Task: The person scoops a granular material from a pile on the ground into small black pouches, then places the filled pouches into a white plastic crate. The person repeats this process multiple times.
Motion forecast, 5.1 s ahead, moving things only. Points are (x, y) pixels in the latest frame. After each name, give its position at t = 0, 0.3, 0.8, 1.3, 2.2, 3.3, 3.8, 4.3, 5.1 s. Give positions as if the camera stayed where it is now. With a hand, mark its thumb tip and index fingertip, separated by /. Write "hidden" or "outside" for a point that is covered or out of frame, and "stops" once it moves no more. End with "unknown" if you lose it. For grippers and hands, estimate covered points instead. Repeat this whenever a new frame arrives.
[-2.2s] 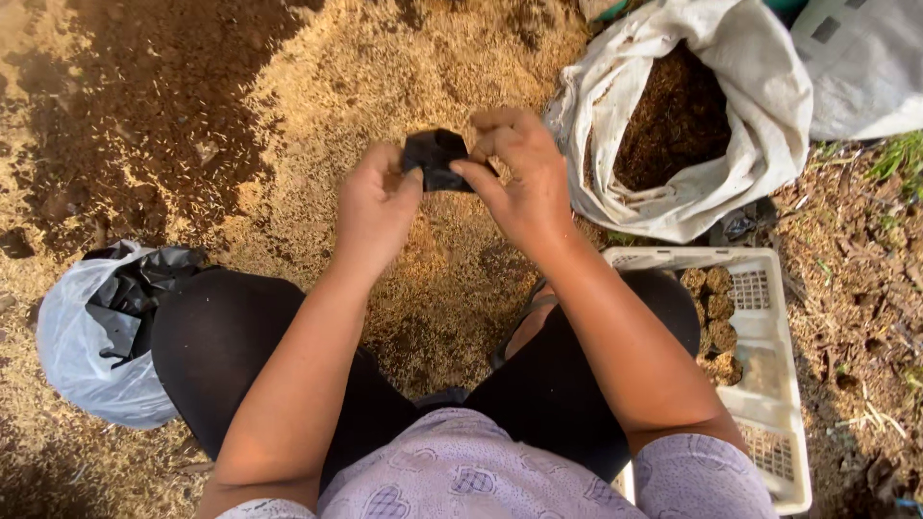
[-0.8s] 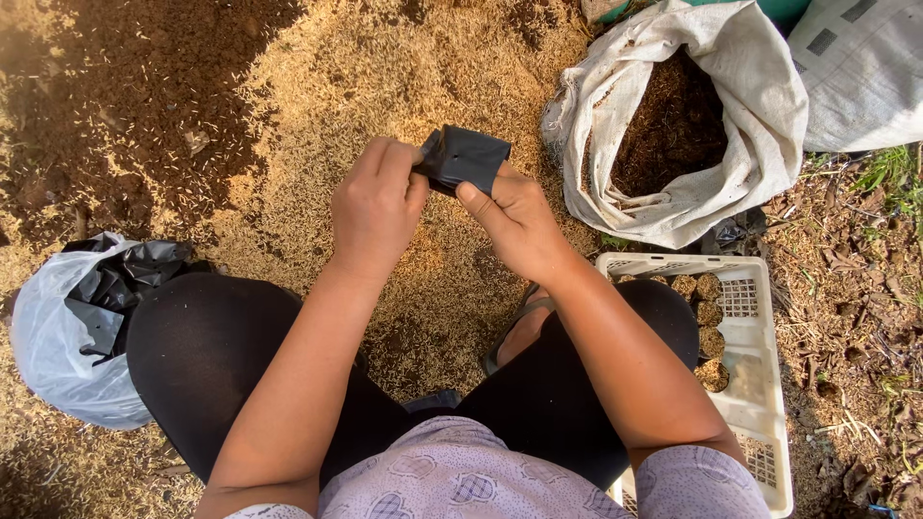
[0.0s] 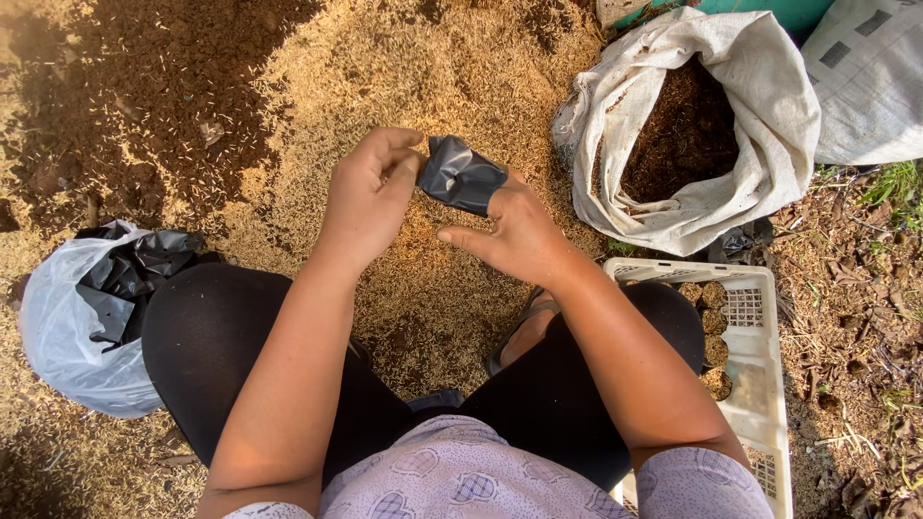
small black plastic pouch: (460, 174) (465, 183) (479, 177) (462, 189) (404, 239) (406, 249) (407, 257) (411, 250) (416, 245)
left hand: (412, 161)/(422, 140) (414, 169)/(421, 134) (436, 188)/(432, 164) (426, 182)/(431, 165) (403, 239)/(392, 230) (399, 262)/(399, 244) (400, 255)/(399, 242) (398, 255)/(394, 252) (403, 250)/(407, 240)
right hand: (438, 240)/(442, 200) (437, 263)/(445, 206) (512, 168)/(491, 193) (457, 223)/(462, 194) (418, 200)/(430, 153) (421, 232)/(424, 228) (413, 269)/(410, 267) (546, 221)/(571, 218) (453, 236)/(464, 230)

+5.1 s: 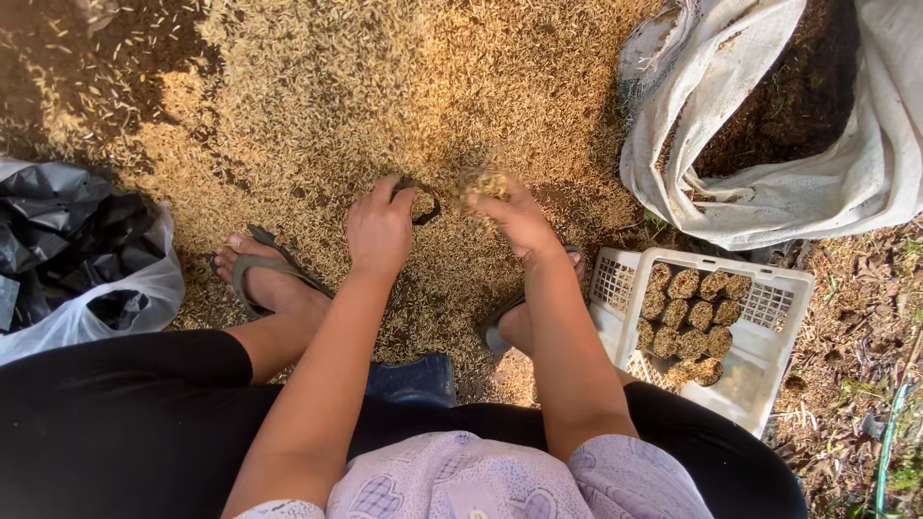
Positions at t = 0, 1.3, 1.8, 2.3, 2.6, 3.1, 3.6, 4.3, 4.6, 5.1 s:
left hand: (401, 206)/(407, 193) (391, 194)/(385, 177) (410, 181)/(411, 182) (401, 192)/(391, 180) (401, 193)/(405, 182) (399, 183)/(397, 176) (400, 195)/(398, 179) (400, 194)/(392, 183) stops
right hand: (470, 198)/(481, 178) (415, 206)/(430, 184) (415, 202)/(418, 190) (422, 197)/(431, 178) (421, 212)/(422, 191) (418, 210)/(436, 195) (420, 214)/(426, 197) (456, 189)/(460, 153) (452, 180)/(455, 164) (416, 216)/(410, 197)

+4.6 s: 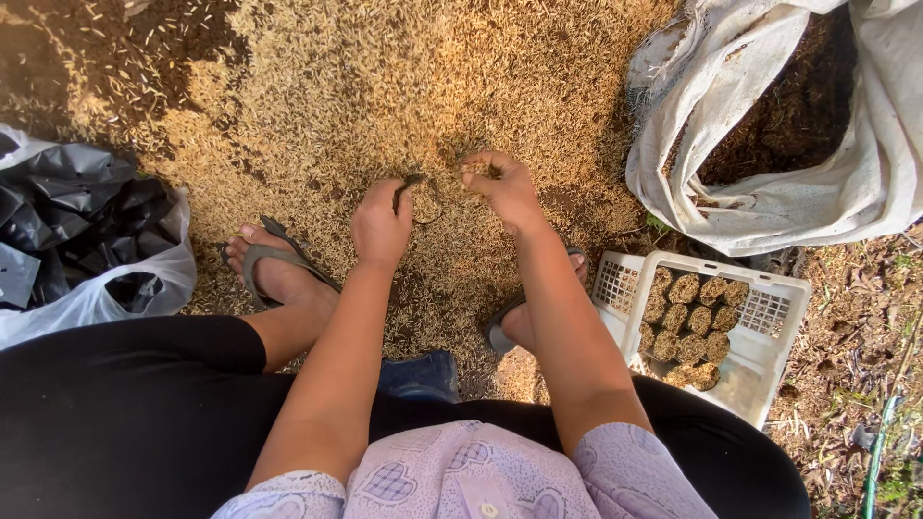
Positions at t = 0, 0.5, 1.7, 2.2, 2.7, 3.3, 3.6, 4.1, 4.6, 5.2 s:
small black plastic pouch: (415, 198) (411, 201) (418, 186) (416, 194) (417, 192) (412, 197) (414, 191) (406, 190) (413, 195) (746, 265)
left hand: (404, 190)/(400, 184) (405, 191)/(404, 181) (408, 183)/(408, 171) (401, 191)/(398, 180) (409, 182)/(407, 180) (407, 198)/(388, 190) (403, 196)/(386, 179) (397, 201)/(392, 180) (412, 195)/(403, 175) (443, 117)/(442, 82)
right hand: (462, 178)/(465, 162) (425, 211)/(421, 193) (426, 207)/(422, 184) (431, 201)/(434, 182) (425, 203)/(425, 185) (452, 188)/(464, 159) (463, 182)/(467, 168) (419, 193)/(415, 190) (419, 198)/(428, 199) (784, 268)/(789, 254)

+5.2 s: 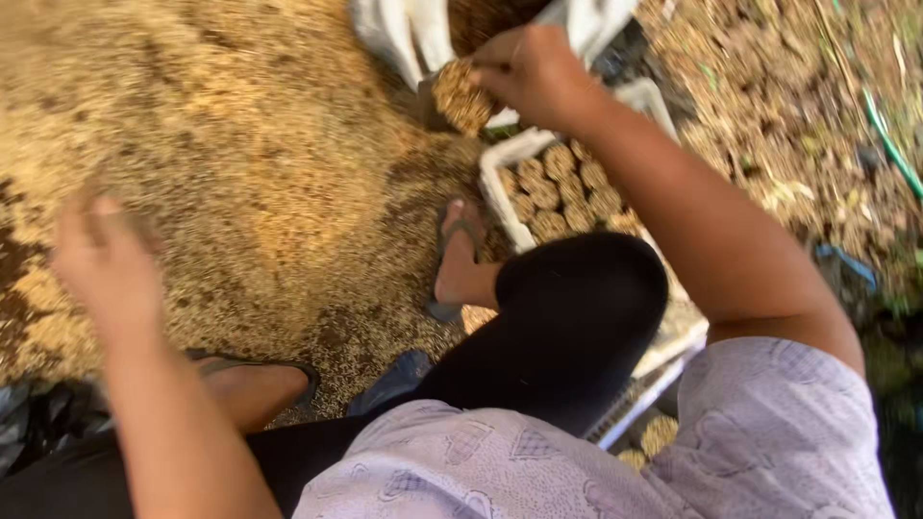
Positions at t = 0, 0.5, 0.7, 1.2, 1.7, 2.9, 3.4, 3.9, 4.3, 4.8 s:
small black plastic pouch: (457, 97) (681, 234) (616, 234) (592, 215) (598, 227) (598, 227) (598, 227) (598, 227) (598, 227) hidden
small black plastic pouch: hidden hidden hidden hidden hidden hidden outside (114, 214) (90, 206) (118, 182)
left hand: (111, 201)/(105, 180) (121, 328)/(114, 307) (141, 331)/(133, 312) (206, 334)/(189, 324) (192, 322)/(195, 334) outside outside (54, 240)/(63, 245) (36, 246)/(44, 248) (73, 253)/(57, 235)
right hand: (473, 73)/(474, 59) (699, 239)/(695, 239) (627, 234)/(625, 235) (599, 213)/(602, 218) (614, 215)/(602, 238) (324, 233)/(307, 197) (104, 258)/(152, 241) (184, 193)/(185, 127) (179, 205)/(181, 122) (199, 185)/(207, 136)

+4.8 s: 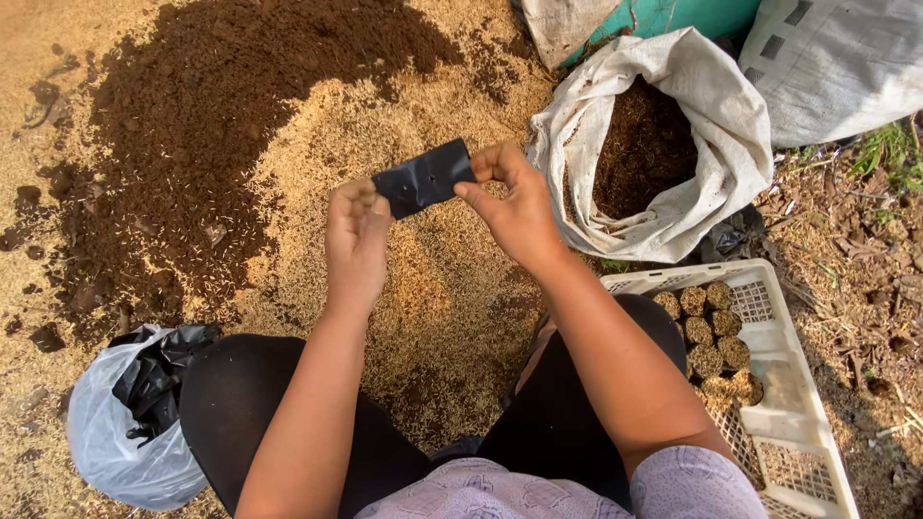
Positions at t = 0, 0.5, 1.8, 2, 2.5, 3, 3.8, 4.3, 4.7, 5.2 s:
small black plastic pouch: (424, 177) (430, 204) (427, 211) (419, 200) (419, 199) (430, 206) (424, 198) (425, 193) (419, 213) (431, 206)
left hand: (383, 203)/(380, 194) (445, 241)/(414, 198) (401, 210)/(399, 197) (384, 215)/(382, 201) (381, 211)/(375, 203) (387, 207)/(383, 200) (378, 212)/(379, 208) (383, 210)/(356, 179) (388, 219)/(385, 204) (387, 212)/(386, 218)
right hand: (458, 189)/(474, 169) (448, 200)/(455, 193) (431, 220)/(442, 213) (426, 228)/(438, 214) (419, 235)/(432, 227) (423, 235)/(425, 225) (402, 272)/(408, 220) (447, 221)/(443, 222) (414, 252)/(419, 228) (408, 254)/(413, 229)

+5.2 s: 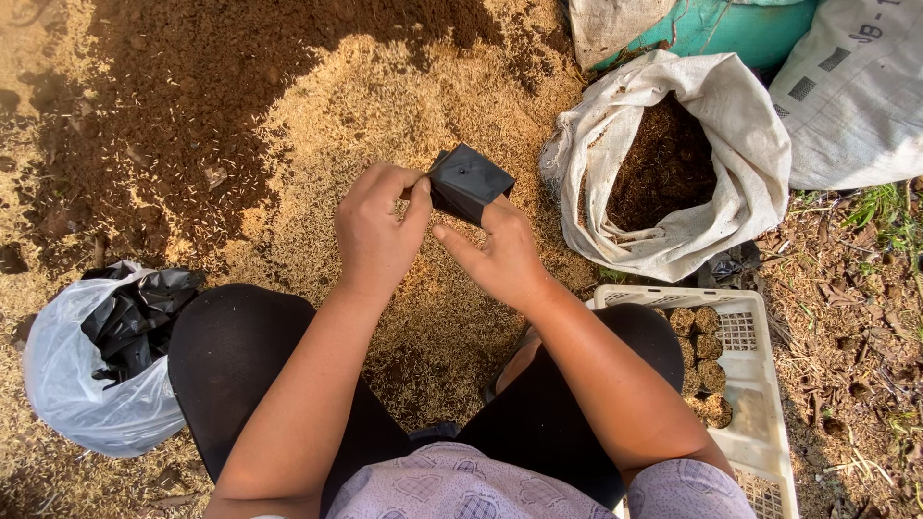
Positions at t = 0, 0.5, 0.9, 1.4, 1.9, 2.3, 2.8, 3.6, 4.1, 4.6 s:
small black plastic pouch: (469, 183) (443, 217) (415, 272) (421, 266) (423, 290) (420, 291) (421, 281) (419, 282) (420, 287) (422, 290)
left hand: (421, 182)/(419, 188) (388, 191)/(387, 191) (390, 270)/(388, 265) (422, 276)/(409, 261) (417, 282)/(400, 261) (413, 279)/(410, 277) (411, 280)/(406, 272) (408, 269)/(403, 281) (408, 286)/(403, 279) (414, 293)/(415, 277)
right hand: (438, 229)/(446, 204) (441, 237)/(437, 228) (413, 281)/(420, 275) (443, 247)/(461, 220) (464, 247)/(482, 238) (436, 271)/(453, 265) (448, 264)/(444, 250) (453, 247)/(474, 231) (445, 256)/(458, 252) (436, 267)/(433, 272)

